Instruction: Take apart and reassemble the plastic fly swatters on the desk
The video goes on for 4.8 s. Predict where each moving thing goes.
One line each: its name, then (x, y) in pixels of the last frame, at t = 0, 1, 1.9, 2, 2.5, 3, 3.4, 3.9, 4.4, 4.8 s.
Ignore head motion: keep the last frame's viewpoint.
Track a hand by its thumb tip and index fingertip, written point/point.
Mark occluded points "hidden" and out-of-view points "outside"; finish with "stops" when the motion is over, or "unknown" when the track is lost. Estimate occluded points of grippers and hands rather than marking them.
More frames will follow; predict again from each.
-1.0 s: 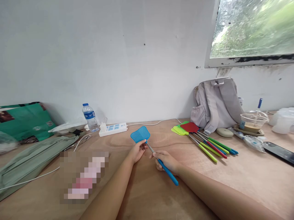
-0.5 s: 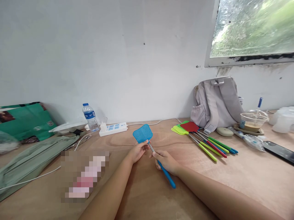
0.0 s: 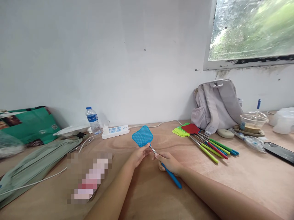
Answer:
blue mesh swatter head: (143, 136) (149, 116) (159, 118) (158, 118) (157, 117) (162, 124) (190, 125) (190, 128) stops
blue swatter handle grip: (171, 175) (164, 159) (164, 159) (163, 160) (164, 159) (196, 144) (216, 138) (215, 142) (218, 146) (222, 151)
silver metal swatter rod: (155, 153) (157, 141) (161, 143) (161, 143) (160, 142) (180, 135) (204, 132) (203, 135) (204, 137) (205, 138)
left hand: (150, 144)/(150, 145) (151, 113)/(147, 109) (160, 114)/(158, 114) (161, 114)/(159, 115) (158, 115)/(157, 115) (135, 150)/(135, 151) (132, 149)/(133, 151) (133, 150)/(134, 151) (138, 154)/(139, 156) (156, 167)/(159, 166)
right hand: (155, 154)/(153, 160) (160, 152)/(157, 148) (161, 154)/(158, 157) (161, 154)/(158, 158) (160, 155)/(158, 158) (192, 144)/(190, 141) (213, 137)/(213, 138) (214, 144)/(216, 146) (199, 142)/(199, 144) (159, 163)/(160, 165)

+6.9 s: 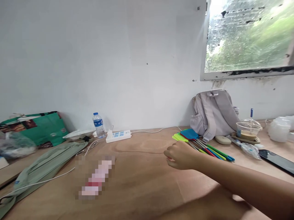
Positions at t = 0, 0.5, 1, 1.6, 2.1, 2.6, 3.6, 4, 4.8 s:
blue mesh swatter head: (189, 134) (189, 134) (189, 134) (189, 134) (184, 127) (147, 172) (151, 169) (152, 168) (139, 152)
blue swatter handle grip: (216, 155) (216, 155) (216, 155) hidden hidden (184, 161) (194, 170) (198, 167) (197, 165)
silver metal swatter rod: (203, 144) (203, 144) (203, 144) (203, 144) (198, 139) (168, 165) (174, 170) (174, 168) (176, 167)
left hand: (258, 216)/(258, 209) (141, 162)/(141, 165) (143, 163)/(142, 167) (143, 164)/(143, 167) (145, 164)/(144, 166) (144, 154)/(150, 154) (151, 170)/(153, 165) (151, 169)/(154, 163) (133, 154)/(132, 150)
right hand: (170, 159)/(172, 160) (171, 161)/(173, 164) (172, 163)/(174, 166) (201, 146)/(201, 144) (201, 143)/(201, 144) (177, 169)/(166, 167) (169, 172)/(167, 175) (170, 170)/(168, 173) (175, 171)/(172, 171)

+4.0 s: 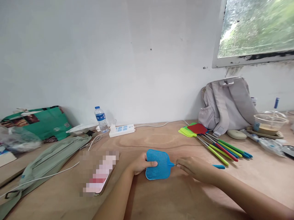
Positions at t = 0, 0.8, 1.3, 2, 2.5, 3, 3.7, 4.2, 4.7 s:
blue mesh swatter head: (158, 164) (144, 147) (144, 144) (137, 139) stops
blue swatter handle grip: (215, 166) (210, 163) (210, 163) (206, 160) (187, 166) (171, 171) (170, 161) stops
silver metal swatter rod: (184, 165) (186, 164) (185, 164) (185, 166) (197, 196) (194, 196) (190, 182) (190, 182) (186, 181)
left hand: (158, 166)/(160, 159) (137, 149)/(137, 144) (153, 155)/(154, 150) (141, 148)/(139, 143) (182, 182)/(185, 178) (176, 174)/(171, 175) (172, 165)/(169, 165) (172, 162)/(169, 164) (172, 162)/(168, 164)
right hand: (179, 167)/(176, 169) (184, 167)/(180, 167) (184, 167)/(179, 167) (182, 171)/(182, 171) (189, 219)/(192, 202) (185, 209)/(192, 198) (182, 191)/(191, 186) (182, 193)/(191, 188) (181, 196)/(192, 192)

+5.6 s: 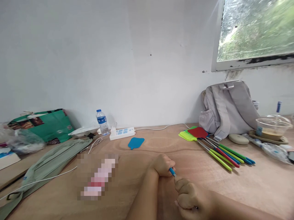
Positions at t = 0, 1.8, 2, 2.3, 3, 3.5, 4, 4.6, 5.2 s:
blue swatter handle grip: (170, 169) (157, 152) (146, 156) (146, 156) (149, 172) (149, 172) (149, 172) (151, 170) (144, 165)
silver metal swatter rod: (183, 190) (181, 175) (181, 178) (169, 161) (158, 142) (158, 143) (156, 141) stops
left hand: (172, 169)/(168, 171) (167, 157)/(166, 153) (156, 154)/(154, 150) (150, 160)/(150, 159) (141, 156)/(144, 152) (139, 150)/(139, 147) (139, 148)/(140, 144) (150, 173)/(155, 171) (142, 168)/(146, 167)
right hand: (178, 208)/(191, 209) (184, 189)/(178, 185) (193, 187)/(186, 183) (174, 164)/(169, 160) (161, 144)/(154, 142) (161, 154)/(156, 151) (157, 148)/(154, 149) (160, 149)/(154, 146) (209, 148)/(206, 147)

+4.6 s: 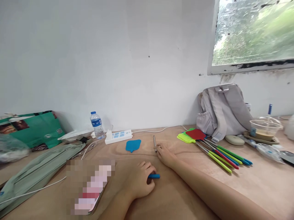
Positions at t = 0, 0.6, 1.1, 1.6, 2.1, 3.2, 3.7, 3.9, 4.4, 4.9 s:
blue swatter handle grip: (151, 176) (144, 171) (144, 171) (147, 172) stops
red mesh swatter head: (196, 134) (196, 134) (196, 133) (204, 110) (239, 181) (224, 158) (232, 153) (232, 153) (231, 152) (230, 151)
red swatter handle grip: (228, 161) hidden hidden (213, 160) (176, 186) (166, 204) (147, 178) (141, 176) stops
silver metal swatter rod: (210, 146) (210, 146) (211, 144) (209, 136) hidden (192, 183) (195, 174) (195, 172) stops
left hand: (151, 180)/(156, 176) (141, 175)/(146, 173) (141, 175)/(146, 172) (153, 173)/(157, 163) (179, 189)/(179, 185) (177, 192)/(171, 208) (144, 180)/(154, 178) (138, 178)/(148, 174) (141, 179)/(151, 168) (143, 177)/(148, 170)
right hand: (159, 153)/(153, 149) (209, 150)/(206, 149) (211, 149)/(216, 153) (209, 145)/(208, 147) unknown

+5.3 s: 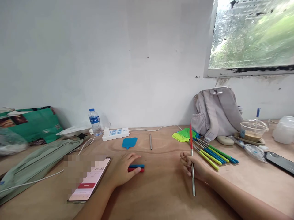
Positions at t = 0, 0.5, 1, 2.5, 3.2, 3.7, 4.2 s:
red mesh swatter head: (191, 134) (144, 168) (143, 203) (99, 159) (125, 135) (130, 143) (129, 144)
silver metal swatter rod: (193, 174) (202, 173) (218, 172) (193, 145) (180, 138) (179, 143) (175, 145)
left hand: (138, 171)/(141, 160) (164, 181)/(170, 165) (162, 214)/(164, 187) (89, 163)/(102, 150) (125, 136)/(125, 136) (124, 150)/(130, 147) (145, 157)/(151, 152)
right hand: (187, 164)/(187, 161) (172, 180)/(172, 185) (181, 188)/(176, 189) (204, 132)/(196, 147) (191, 119)/(189, 136) (182, 126)/(179, 130) (177, 134)/(178, 133)

